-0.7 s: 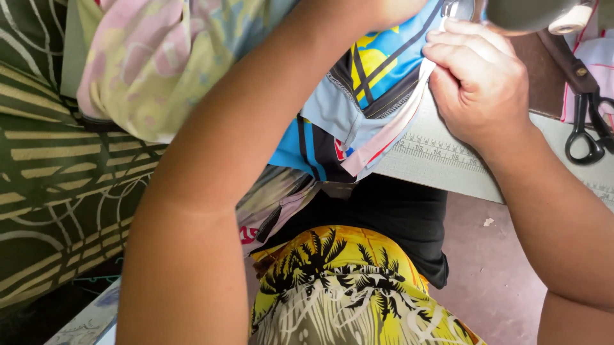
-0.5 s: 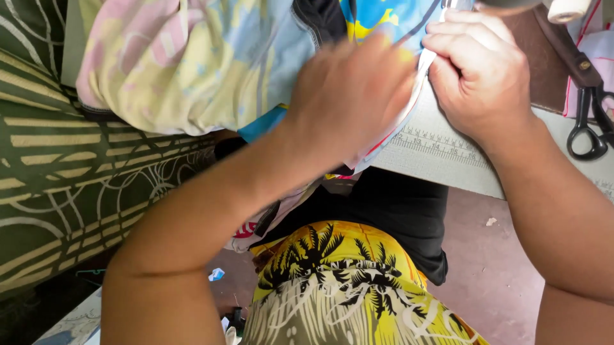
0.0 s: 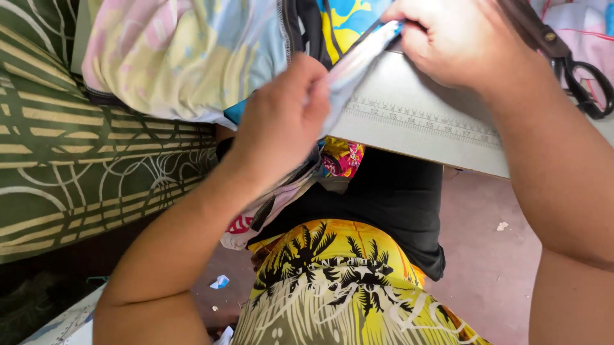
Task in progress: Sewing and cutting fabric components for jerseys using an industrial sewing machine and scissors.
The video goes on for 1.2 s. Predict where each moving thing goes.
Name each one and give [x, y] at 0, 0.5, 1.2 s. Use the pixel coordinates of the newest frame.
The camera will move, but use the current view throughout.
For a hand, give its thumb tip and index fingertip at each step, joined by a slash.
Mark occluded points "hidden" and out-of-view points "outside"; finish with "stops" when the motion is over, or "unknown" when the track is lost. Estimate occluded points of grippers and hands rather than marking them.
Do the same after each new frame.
multicolored printed jersey: [245, 62] [259, 34] [262, 24]
left hand: [321, 88]/[322, 92] [305, 35]/[294, 26] [322, 17]/[319, 27]
right hand: [410, 28]/[386, 18] [384, 18]/[381, 25] [388, 23]/[381, 21]

